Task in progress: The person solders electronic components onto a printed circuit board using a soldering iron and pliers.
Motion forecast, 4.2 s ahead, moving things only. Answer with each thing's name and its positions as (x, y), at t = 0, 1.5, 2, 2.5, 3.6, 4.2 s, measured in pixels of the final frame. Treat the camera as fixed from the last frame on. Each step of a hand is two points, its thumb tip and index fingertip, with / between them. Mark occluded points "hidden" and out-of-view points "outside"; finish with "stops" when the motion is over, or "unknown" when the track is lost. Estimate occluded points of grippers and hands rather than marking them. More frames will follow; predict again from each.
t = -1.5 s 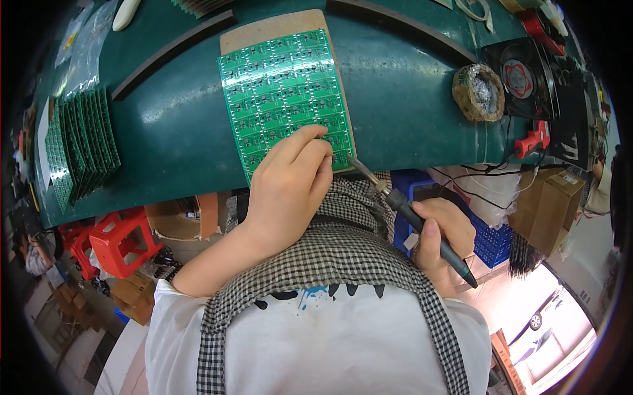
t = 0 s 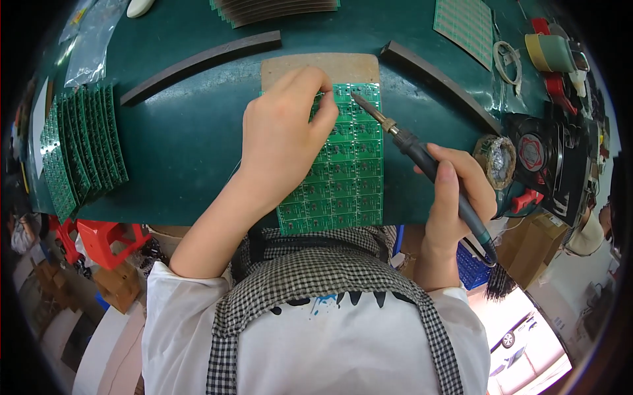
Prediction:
soldering iron: (423, 160) (417, 189) (412, 194) (415, 214) (409, 234) (407, 243)
thin solder wire: (324, 94) (330, 118) (336, 129) (335, 149) (343, 166) (340, 180)
left hand: (328, 99)/(322, 94) (330, 121)/(326, 113) (329, 136)/(328, 126) (332, 157)/(330, 149) (331, 171)/(332, 166) (333, 189)/(332, 181)
right hand: (437, 163)/(435, 149) (424, 188)/(423, 177) (420, 193)/(420, 182) (424, 210)/(424, 201) (414, 229)/(415, 220) (413, 242)/(414, 229)

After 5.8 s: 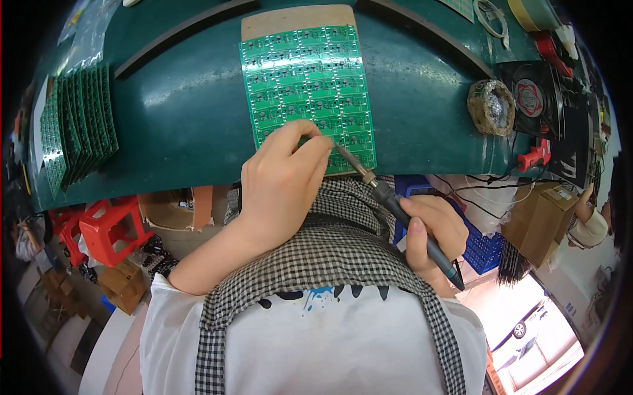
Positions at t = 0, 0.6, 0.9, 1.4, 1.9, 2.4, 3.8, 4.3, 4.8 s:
soldering iron: (400, 212) (405, 222) (407, 231) (420, 204) (387, 93) (370, 83) (381, 127) (389, 144) (381, 150)
thin solder wire: (332, 144) (332, 157) (339, 165) (308, 107) (269, 44) (278, 47) (286, 80) (293, 91) (292, 96)
left hand: (318, 152)/(320, 145) (327, 165)/(326, 157) (327, 171)/(329, 164) (88, 123)/(86, 113) (265, 47)/(259, 41) (277, 51)/(269, 49) (280, 88)/(278, 79) (283, 100)/(278, 90) (284, 104)/(282, 94)
right hand: (408, 215)/(409, 198) (413, 225)/(412, 210) (416, 234)/(415, 219) (437, 219)/(435, 198) (402, 93)/(396, 78) (376, 80)/(372, 65) (392, 122)/(387, 109) (400, 142)/(395, 127) (391, 147)/(385, 130)

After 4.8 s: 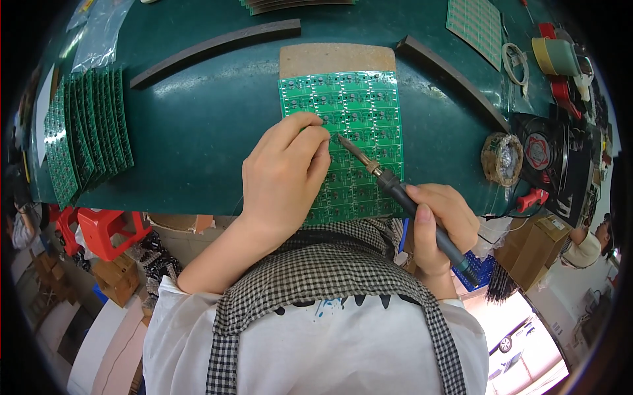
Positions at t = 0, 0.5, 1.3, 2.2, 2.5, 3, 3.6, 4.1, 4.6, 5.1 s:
soldering iron: (408, 204) (412, 215) (413, 234) (414, 248) (411, 251) (407, 252) (488, 230) (406, 254) (409, 258) (401, 256)
thin solder wire: (330, 137) (334, 145) (337, 169) (339, 194) (339, 193) (345, 190) (332, 200) (335, 195) (336, 194) (332, 191)
left hand: (322, 144)/(321, 135) (321, 153)/(320, 143) (324, 179)/(324, 167) (333, 197)/(331, 191) (332, 200)/(334, 192) (334, 199)/(336, 192) (327, 204)/(328, 195) (328, 201)/(330, 195) (329, 202)/(328, 194) (326, 198)/(326, 190)
right hand: (417, 202)/(415, 187) (419, 214)/(418, 200) (420, 236)/(419, 222) (422, 251)/(423, 235) (417, 254)/(419, 240) (412, 255)/(414, 241) (479, 240)/(492, 228) (414, 259)/(414, 244) (419, 268)/(420, 250) (409, 263)/(407, 248)

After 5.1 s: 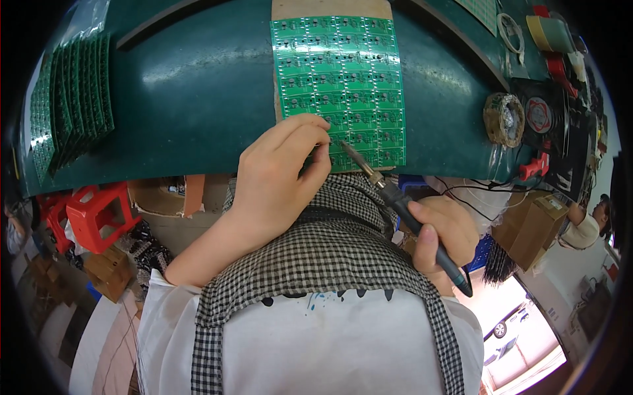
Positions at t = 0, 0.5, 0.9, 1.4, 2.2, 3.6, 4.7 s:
soldering iron: (408, 215) (511, 195) (430, 212) (411, 210) (425, 213) (443, 210) (408, 235)
thin solder wire: (326, 143) (306, 150) (332, 145) (328, 144) (325, 145) (322, 151) (337, 168)
left hand: (320, 152)/(319, 142) (310, 157)/(309, 146) (323, 154)/(325, 143) (323, 152)/(323, 142) (317, 154)/(319, 144) (318, 156)/(317, 146) (324, 171)/(328, 160)
right hand: (417, 224)/(415, 206) (506, 206)/(513, 190) (462, 245)/(447, 210) (421, 222)/(421, 203) (451, 233)/(439, 206) (484, 244)/(462, 206) (417, 241)/(420, 226)

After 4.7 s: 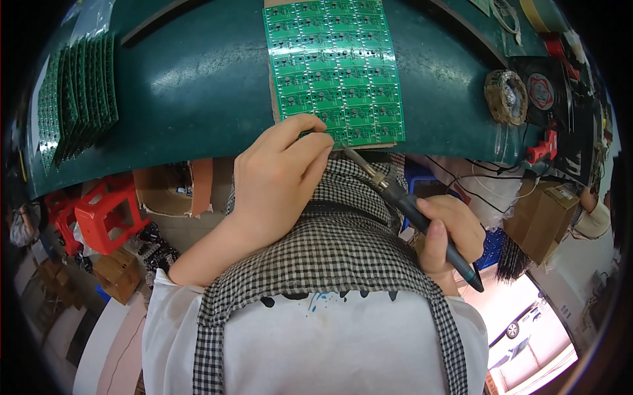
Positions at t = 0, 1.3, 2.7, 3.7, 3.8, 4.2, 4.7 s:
soldering iron: (413, 214) (514, 175) (373, 54) (372, 79) (370, 85) (381, 104) (377, 109)
green circuit board panel: (336, 70) (336, 70) (336, 70) (327, 70) (328, 70) (323, 73) (323, 76)
thin solder wire: (334, 147) hidden (276, 22) (282, 34) (285, 34) (274, 57) (271, 61)
left hand: (322, 152)/(324, 139) (103, 22)/(98, 10) (277, 26)/(268, 24) (277, 39)/(272, 33) (278, 40)/(274, 35) (271, 61)/(268, 50) (267, 71)/(263, 61)
right hand: (423, 220)/(425, 203) (507, 189)/(522, 166) (382, 53)/(377, 38) (381, 77)/(379, 61) (378, 84)/(378, 67) (390, 109)/(391, 90) (389, 112)/(391, 95)

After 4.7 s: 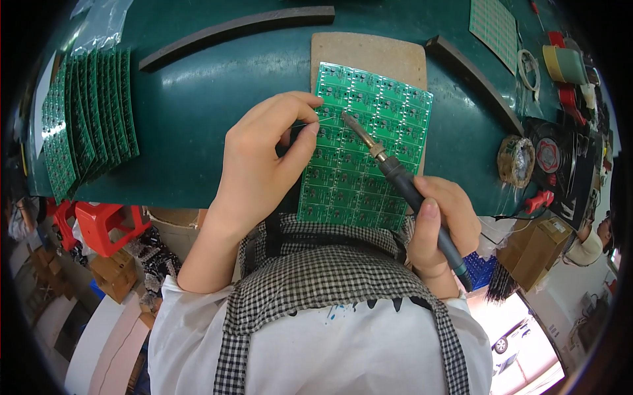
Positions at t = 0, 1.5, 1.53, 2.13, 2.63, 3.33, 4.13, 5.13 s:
soldering iron: (410, 194) (414, 201) (415, 202) (417, 210) (478, 221) (420, 238) (412, 237) (412, 256)
green circuit board panel: (364, 148) (381, 145) stops
thin solder wire: (315, 122) (345, 125) (345, 127) (340, 140) (345, 150) (340, 171) (348, 170) (342, 197)
left hand: (310, 132)/(307, 122) (335, 130)/(333, 123) (334, 132)/(332, 123) (332, 148)/(332, 139) (335, 155)/(335, 147) (333, 177)/(333, 168) (337, 174)/(336, 169) (335, 204)/(337, 196)
right hand: (421, 199)/(424, 181) (423, 203)/(425, 188) (424, 206)/(425, 191) (423, 211)/(425, 197) (491, 252)/(488, 223) (429, 271)/(431, 237) (419, 249)/(421, 230) (421, 266)/(422, 250)

